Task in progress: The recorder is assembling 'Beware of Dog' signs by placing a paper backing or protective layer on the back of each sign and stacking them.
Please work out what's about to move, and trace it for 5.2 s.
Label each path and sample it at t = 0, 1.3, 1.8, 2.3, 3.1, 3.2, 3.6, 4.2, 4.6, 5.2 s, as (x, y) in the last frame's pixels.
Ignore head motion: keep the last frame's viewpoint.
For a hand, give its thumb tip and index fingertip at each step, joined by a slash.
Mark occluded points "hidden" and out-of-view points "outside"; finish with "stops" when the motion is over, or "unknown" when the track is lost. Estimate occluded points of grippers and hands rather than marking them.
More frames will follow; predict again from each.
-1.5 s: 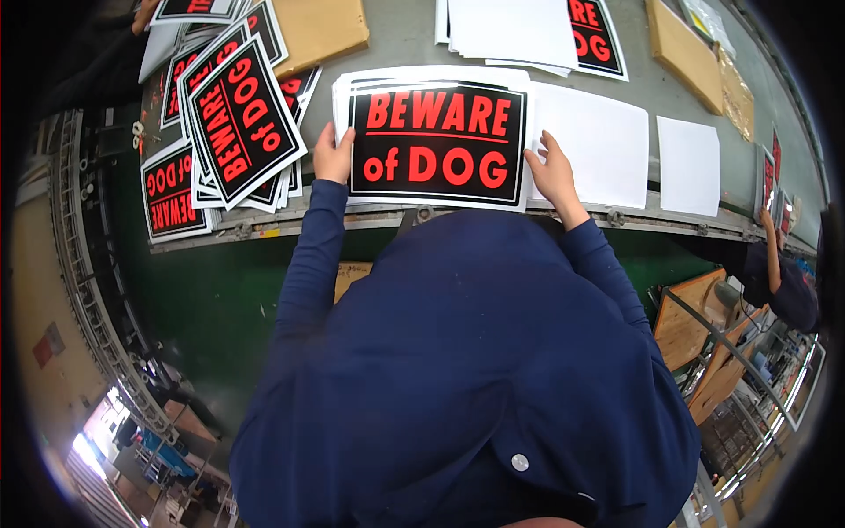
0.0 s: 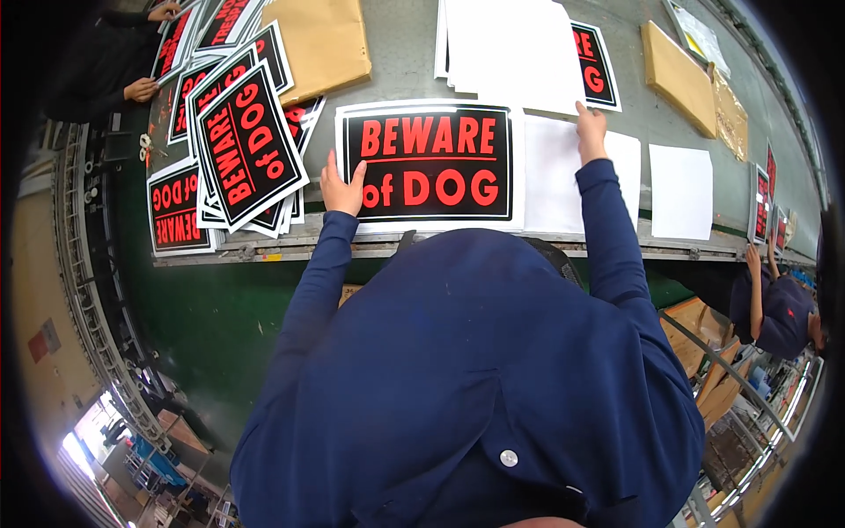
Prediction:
bundle of signs with white backing: (578, 176) (578, 176) (578, 176) (578, 176) (568, 174) (571, 175) (597, 179) (603, 171) (657, 141) (639, 164)
left hand: (357, 170)/(327, 160) (377, 161)/(394, 171) (573, 180)/(569, 174) (629, 182)/(618, 150) (607, 135)/(605, 124) (612, 138)/(610, 126) (626, 143)/(626, 131) (625, 141)/(613, 129) (673, 138)/(673, 127) (655, 166)/(662, 151)
right hand: (568, 100)/(583, 106) (628, 204)/(627, 202) (615, 198)/(615, 201) (632, 196)/(626, 201) (623, 197)/(618, 194) (625, 194)/(619, 189) (650, 159)/(638, 152) (662, 162)/(652, 156) (708, 157)/(700, 145) (689, 183)/(693, 161)

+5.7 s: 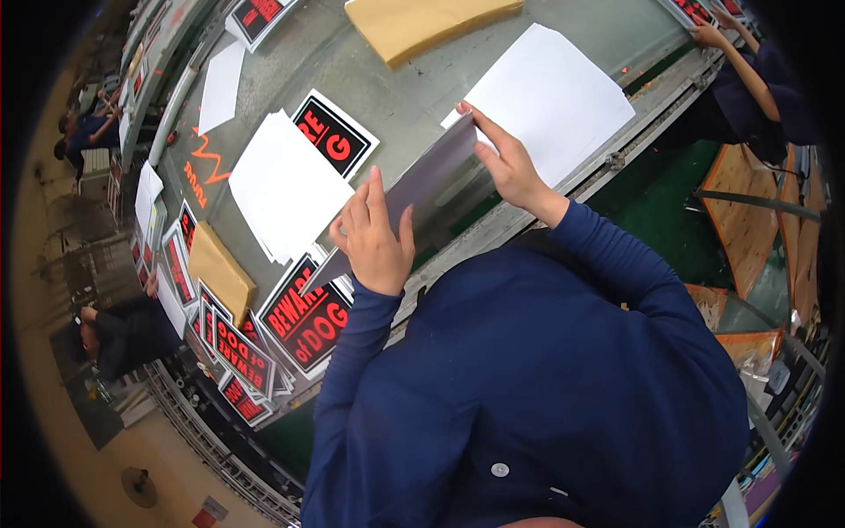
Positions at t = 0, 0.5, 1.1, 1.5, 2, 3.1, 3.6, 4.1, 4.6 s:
bundle of signs with white backing: (407, 198) (417, 189) (418, 191) (426, 188) (430, 185) (433, 193) (434, 191) (429, 192) (411, 216)
left hand: (407, 214)/(381, 172) (419, 219)/(408, 177) (422, 223)/(397, 179) (421, 223)/(399, 180) (419, 221)/(396, 177) (424, 224)/(413, 180) (429, 229)/(415, 185) (426, 228)/(410, 184) (440, 224)/(418, 172)
right hand: (487, 142)/(474, 105) (496, 126)/(479, 106) (493, 151)/(477, 126) (493, 155)/(478, 128) (495, 153)/(486, 138) (495, 157)/(488, 143) (491, 153)/(489, 147) (490, 152)/(488, 138) (491, 168)/(486, 115)

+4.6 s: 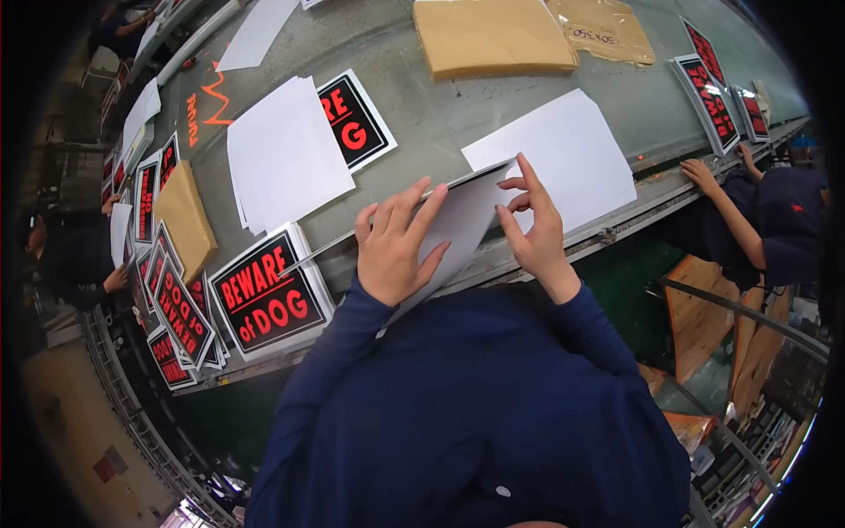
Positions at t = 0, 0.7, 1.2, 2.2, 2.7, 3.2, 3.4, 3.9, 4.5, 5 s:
bundle of signs with white backing: (422, 231) (440, 197) (431, 191) (434, 210) (410, 202) (402, 195) (405, 195) (411, 197) (421, 206) (428, 209)
white backing paper sheet: hidden (505, 232) (515, 229) (487, 247) hidden hidden hidden hidden hidden (513, 276)
left hand: (442, 247)/(444, 192) (425, 230)/(424, 185) (409, 218)/(411, 213) (389, 205)/(394, 196) (370, 172)/(376, 161) (383, 184)/(386, 156) (373, 183)/(381, 161) (367, 202)/(378, 173) (384, 224)/(411, 194) (383, 221)/(407, 195)
right hand: (508, 210)/(524, 161) (513, 198)/(515, 183) (509, 178)/(511, 161) (498, 188)/(508, 175) (398, 261)/(385, 230) (365, 255)/(349, 233) (366, 260)/(351, 246) (400, 255)/(384, 244) (477, 237)/(464, 222) (485, 220)/(475, 206)

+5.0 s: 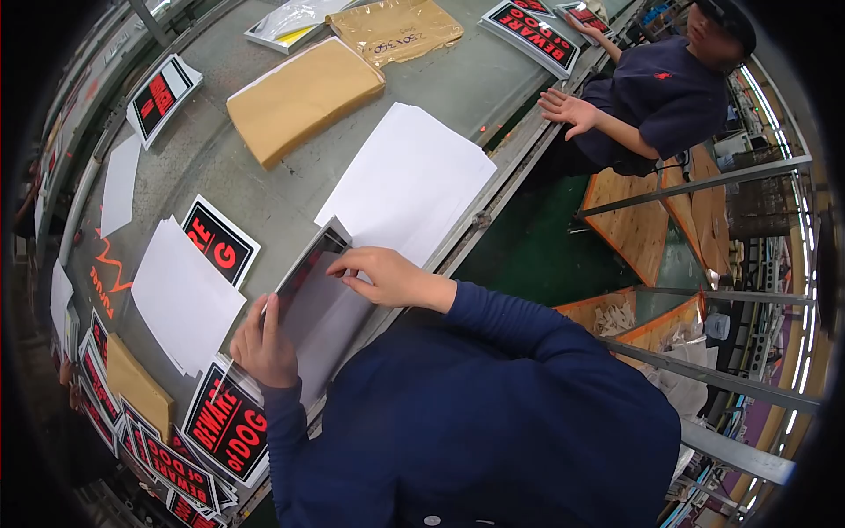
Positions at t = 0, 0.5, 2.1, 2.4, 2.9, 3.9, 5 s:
white backing paper sheet: (327, 337) (327, 337) (327, 337) (327, 337) (327, 337) (299, 291) (358, 320)
left hand: (270, 325)/(272, 296) (271, 314)/(266, 295) (272, 318)/(261, 297) (273, 313)/(263, 291) (274, 315)/(263, 294) (276, 314)/(264, 293) (274, 327)/(249, 285)
right hand: (350, 279)/(336, 272) (515, 90)/(523, 69) (532, 94)/(519, 100) (517, 101)/(508, 103) (466, 151)/(467, 135) (383, 305)/(387, 301) (365, 318)/(352, 321)

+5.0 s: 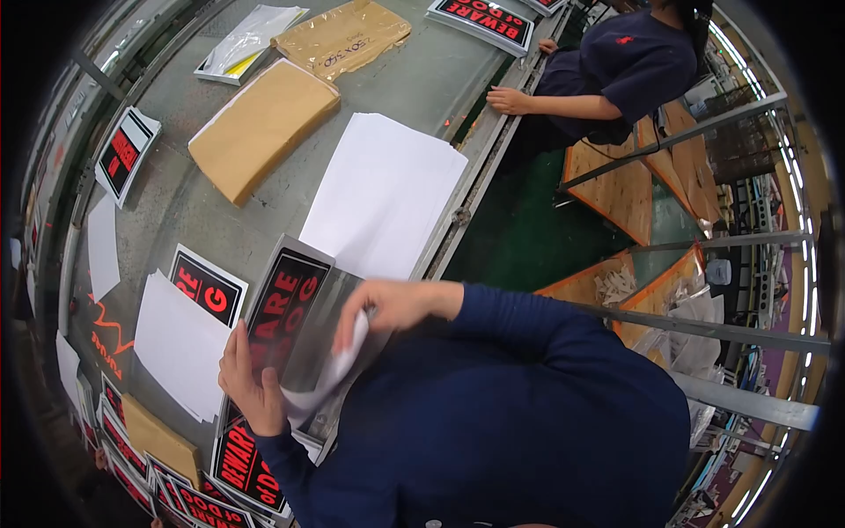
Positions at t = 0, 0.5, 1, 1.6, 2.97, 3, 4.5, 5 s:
bundle of signs with white backing: (281, 330) (277, 329) (282, 329) (273, 327) (276, 328) (282, 328) (301, 333) (301, 330)
white backing paper sheet: (333, 370) (342, 323) (360, 336) (325, 330) hidden hidden hidden hidden
left hand: (273, 364)/(241, 326) (290, 372)/(271, 373) (299, 364)/(275, 347) (299, 358)/(269, 340) (263, 352)/(254, 347) (264, 353)/(256, 348) (268, 376)/(260, 342) (266, 374)/(268, 339)
right hand: (361, 339)/(348, 344) (353, 267)/(338, 260) (363, 254)/(356, 252) (329, 267)/(319, 266) (320, 252)/(322, 231) (320, 253)/(322, 231) unknown

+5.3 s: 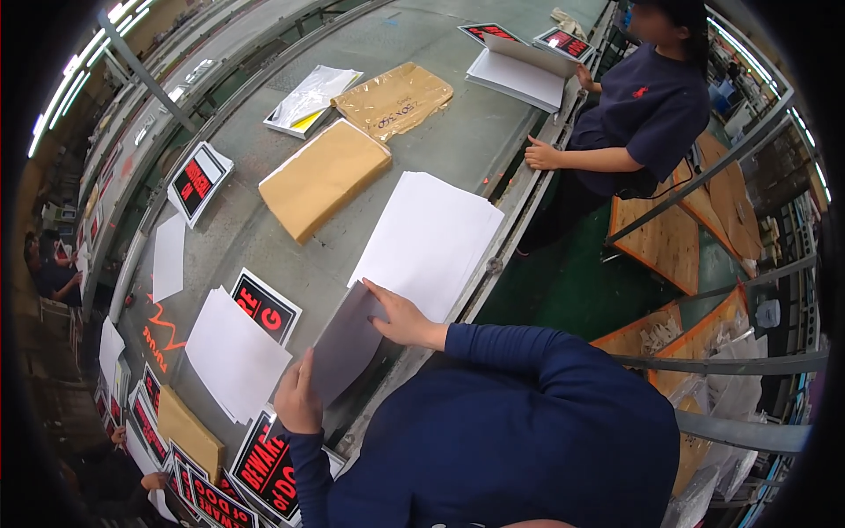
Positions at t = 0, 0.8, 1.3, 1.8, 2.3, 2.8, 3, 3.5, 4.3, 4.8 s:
bundle of signs with white backing: (341, 348) (329, 368) (319, 370) (317, 374) (317, 374) (315, 373) (319, 371) (315, 367) (315, 365) (319, 346)
left hand: (302, 386)/(307, 353) (315, 367)/(315, 339) (306, 364)/(307, 336) (309, 375)/(309, 342) (309, 371)/(311, 341) (308, 370)/(311, 341) (312, 369)/(313, 340) (303, 383)/(310, 351) (303, 380)/(300, 359) (280, 358)/(273, 339)
right hand: (373, 322)/(365, 282) (378, 299)/(365, 262) (372, 304)/(337, 289) (373, 309)/(338, 298) (371, 307)/(342, 299) (364, 303)/(338, 295) (366, 302)/(341, 290) (369, 309)/(348, 304) (352, 291)/(330, 253) (368, 288)/(368, 290)

